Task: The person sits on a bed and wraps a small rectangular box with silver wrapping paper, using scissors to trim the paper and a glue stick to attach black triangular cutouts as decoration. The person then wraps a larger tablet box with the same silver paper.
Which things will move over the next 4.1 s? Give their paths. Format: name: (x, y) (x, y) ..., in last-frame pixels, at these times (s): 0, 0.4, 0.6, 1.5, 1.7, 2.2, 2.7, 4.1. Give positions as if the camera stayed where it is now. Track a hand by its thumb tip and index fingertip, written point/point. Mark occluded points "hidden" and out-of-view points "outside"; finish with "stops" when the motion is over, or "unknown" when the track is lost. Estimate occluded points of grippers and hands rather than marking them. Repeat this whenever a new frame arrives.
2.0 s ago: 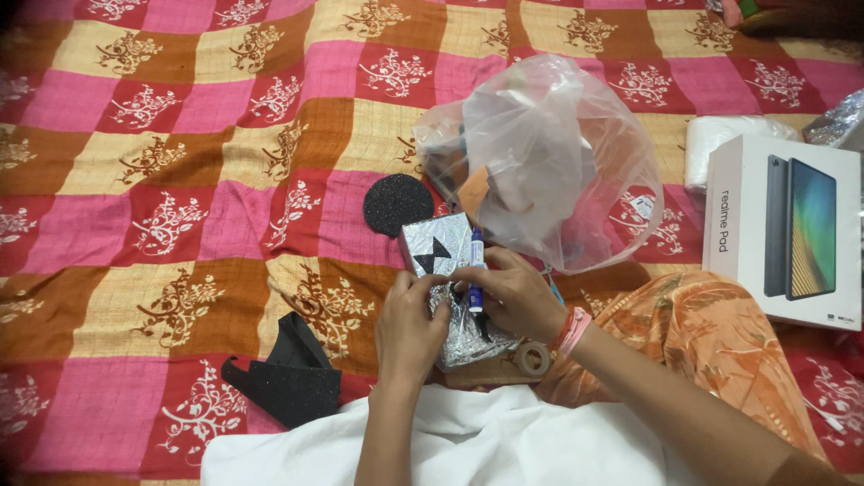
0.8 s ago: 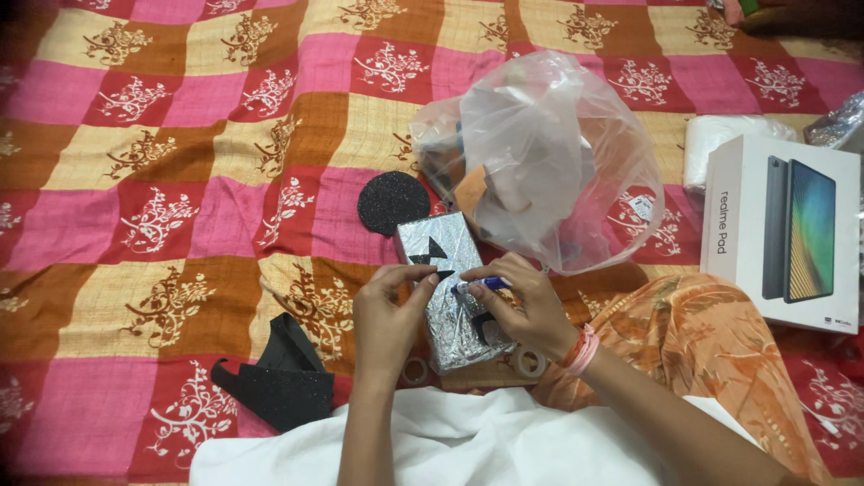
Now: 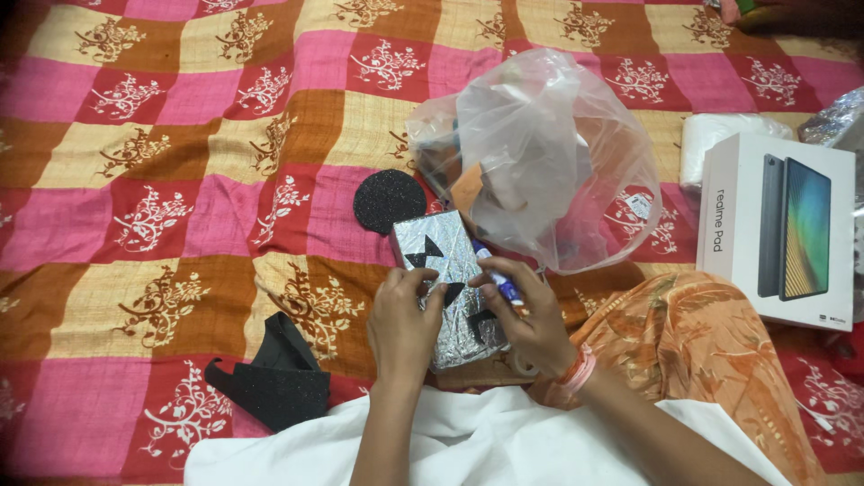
blue and white glue stick: (499, 278) (467, 282) (467, 282) (430, 286) (436, 295) (427, 292) (422, 292) (339, 293)
translucent plastic bag of craft supplies: (536, 158) (536, 158) (536, 158) (536, 158) (536, 158) (536, 158) (536, 158) (517, 116)
left hand: (441, 287)/(434, 279) (429, 284)/(426, 277) (425, 283)/(425, 275) (371, 271)/(361, 249) (386, 281)/(379, 254) (373, 266)/(372, 243) (381, 268)/(381, 242) (395, 285)/(389, 271)
right hand: (484, 290)/(481, 262) (452, 305)/(455, 270) (453, 305)/(456, 268) (440, 302)/(431, 274) (438, 308)/(427, 280) (430, 307)/(416, 280) (429, 305)/(413, 282) (470, 161)/(442, 117)

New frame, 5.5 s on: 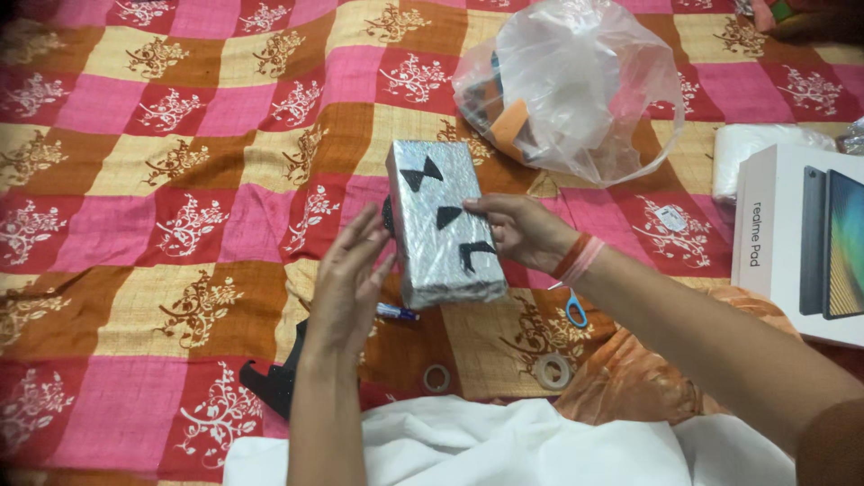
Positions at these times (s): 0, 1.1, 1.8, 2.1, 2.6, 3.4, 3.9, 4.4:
small silver-wrapped box: (447, 221) (360, 139) (367, 148) stops
translucent plastic bag of craft supplies: (567, 92) (567, 92) (553, 88) (539, 87) (557, 97) (599, 61) stops
blue-handled scissors: (574, 302) (574, 302) (574, 302) (574, 302) (574, 302) (558, 344) (593, 265) (715, 272)
small black triangular cutout: (447, 216) (358, 135) (368, 143) stops
left hand: (374, 239)/(372, 211) (341, 230)/(320, 194) (495, 209)/(509, 158) (499, 167)/(514, 134) (522, 155)/(531, 113) (521, 312)/(504, 294) (575, 246)/(583, 247) (708, 218)/(693, 222)
right hand: (476, 205)/(463, 208) (370, 154)/(400, 130) (536, 187)/(512, 152) (544, 182)/(518, 140) (536, 175)/(533, 119) (560, 331)/(565, 293) (631, 269)/(639, 227) (830, 231)/outside

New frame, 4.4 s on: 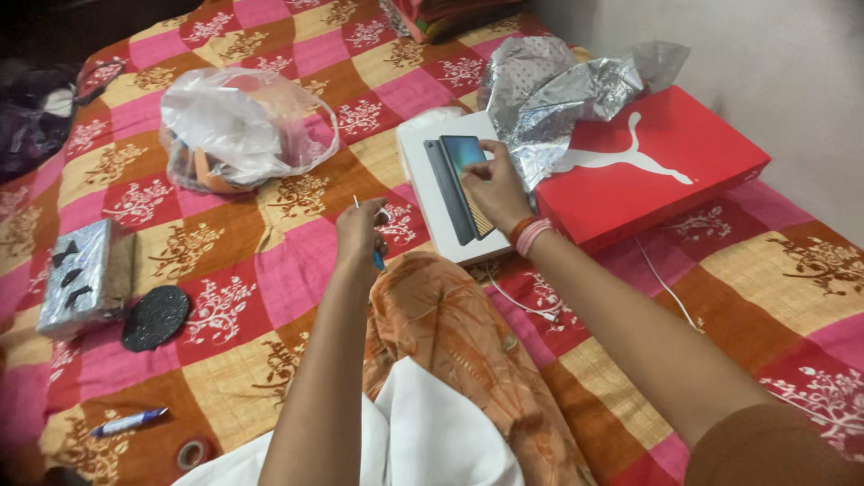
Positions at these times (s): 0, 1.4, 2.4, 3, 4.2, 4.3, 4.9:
blue-handled scissors: (374, 246) (441, 234) hidden hidden hidden hidden hidden
silver wrapping paper sheet: (560, 97) (593, 114) (448, 179) (391, 275) (340, 282) (344, 286) (299, 248)
left hand: (377, 202)/(381, 207) (473, 209)/(463, 228) (293, 234)/(237, 211) (274, 275)/(272, 274) (275, 325)/(285, 322) (287, 323)/(293, 315) (126, 369)/(113, 378)
right hand: (463, 175)/(479, 143) outside (299, 283)/(259, 286) (241, 431)/(216, 408) (306, 277)/(318, 257) (301, 288)/(307, 266) (349, 241)/(366, 230)

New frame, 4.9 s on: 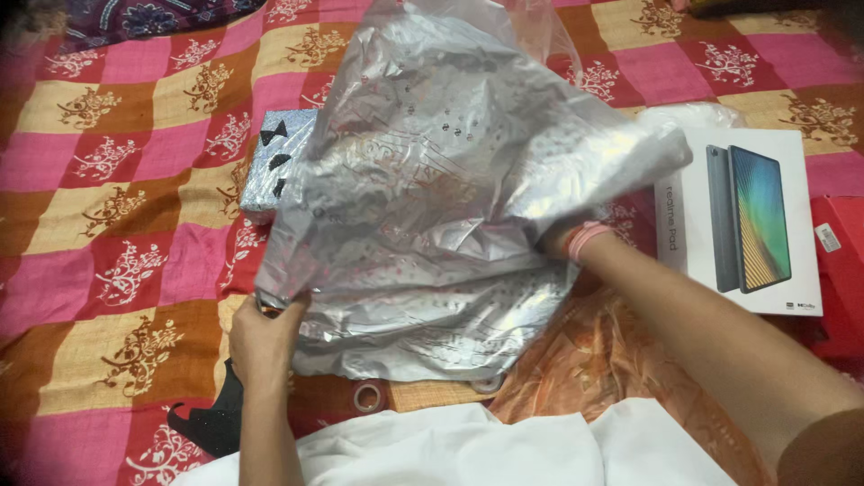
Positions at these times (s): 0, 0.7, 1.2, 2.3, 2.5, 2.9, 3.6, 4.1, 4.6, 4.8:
silver wrapping paper sheet: (439, 209) (479, 270) (502, 285) (476, 264) (466, 281) (486, 280) (500, 266) (495, 252) (504, 250) (517, 243)
left hand: (310, 301)/(288, 303) (330, 338)/(335, 338) (348, 362)/(293, 312) (307, 249)/(304, 248) (267, 255)/(266, 255) (348, 243)/(336, 220) (418, 280)/(381, 249) (414, 242)/(366, 198) (434, 256)/(415, 201) (506, 232)/(486, 181)
right hand: (525, 226)/(537, 217) (500, 185)/(520, 158) (450, 223)/(456, 192) (459, 249)/(466, 190) (441, 254)/(448, 210) (433, 221)/(442, 209) (456, 222)/(470, 182) (467, 260)/(465, 181) (531, 199)/(539, 143) (646, 166)/(673, 121)

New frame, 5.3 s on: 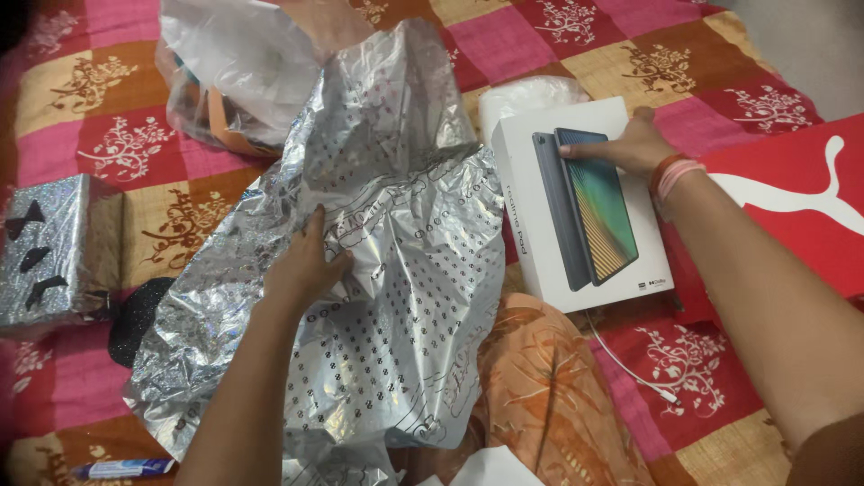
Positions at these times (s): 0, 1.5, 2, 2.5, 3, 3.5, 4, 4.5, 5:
silver wrapping paper sheet: (351, 257) (353, 263) (353, 289) (353, 289) (323, 296) (312, 256) (303, 257) (331, 273) (350, 249)
white realme Pad tablet box: (585, 205) (557, 130) (319, 248) (296, 261) (284, 254) stops
left hand: (350, 256)/(314, 203) (344, 266)/(290, 206) (203, 222)/(187, 165) (224, 288)/(204, 258) (121, 419)/(41, 412) (250, 402)/(222, 400) (178, 382)/(178, 376) (79, 287)/(89, 285) (146, 142)/(145, 155)
right hand: (568, 151)/(633, 118) (546, 108)/outside (319, 196)/(364, 166) (327, 222)/(363, 153) (243, 411)/(232, 331) (287, 447)/(243, 409) (247, 446)/(198, 426) (253, 438)/(215, 404) (345, 357)/(331, 326)

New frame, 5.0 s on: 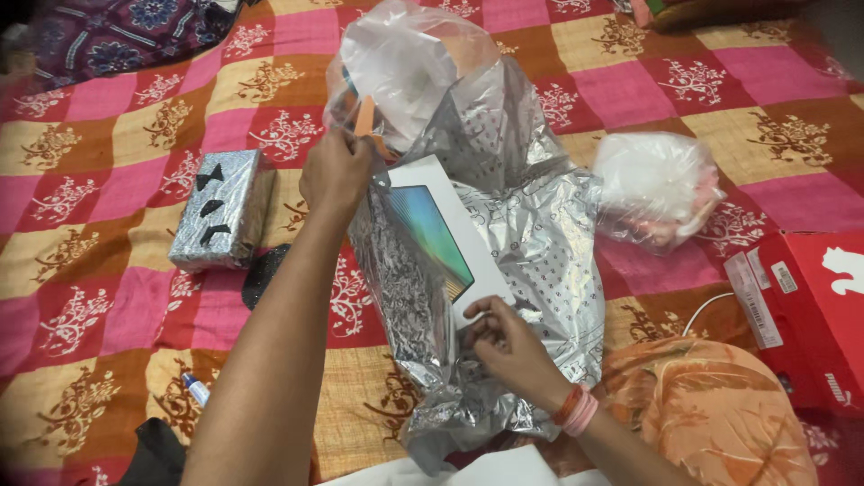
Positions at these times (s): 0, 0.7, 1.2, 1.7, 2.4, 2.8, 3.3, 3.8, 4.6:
silver wrapping paper sheet: (486, 257) (489, 261) (488, 266) (488, 256) (482, 251) (474, 258) (480, 256) (493, 279) (486, 249)
white realme Pad tablet box: (439, 243) (458, 256) (455, 295) (453, 290) (453, 290) (453, 290) (460, 285) (478, 307) (478, 307)
left hand: (361, 142)/(352, 151) (418, 235)/(344, 229) (409, 257)/(342, 242) (352, 200)/(349, 185) (322, 142)/(307, 141) (392, 304)/(362, 287) (433, 460)/(392, 427) outside/(431, 461) (473, 404)/(450, 331)
right hand: (476, 345)/(466, 316) (485, 267)/(509, 227) (491, 315)/(521, 248) (443, 319)/(472, 277) (455, 319)/(471, 269) (467, 316)/(494, 267) (499, 348)/(538, 278) (508, 464)/(486, 385) (523, 414)/(547, 305)

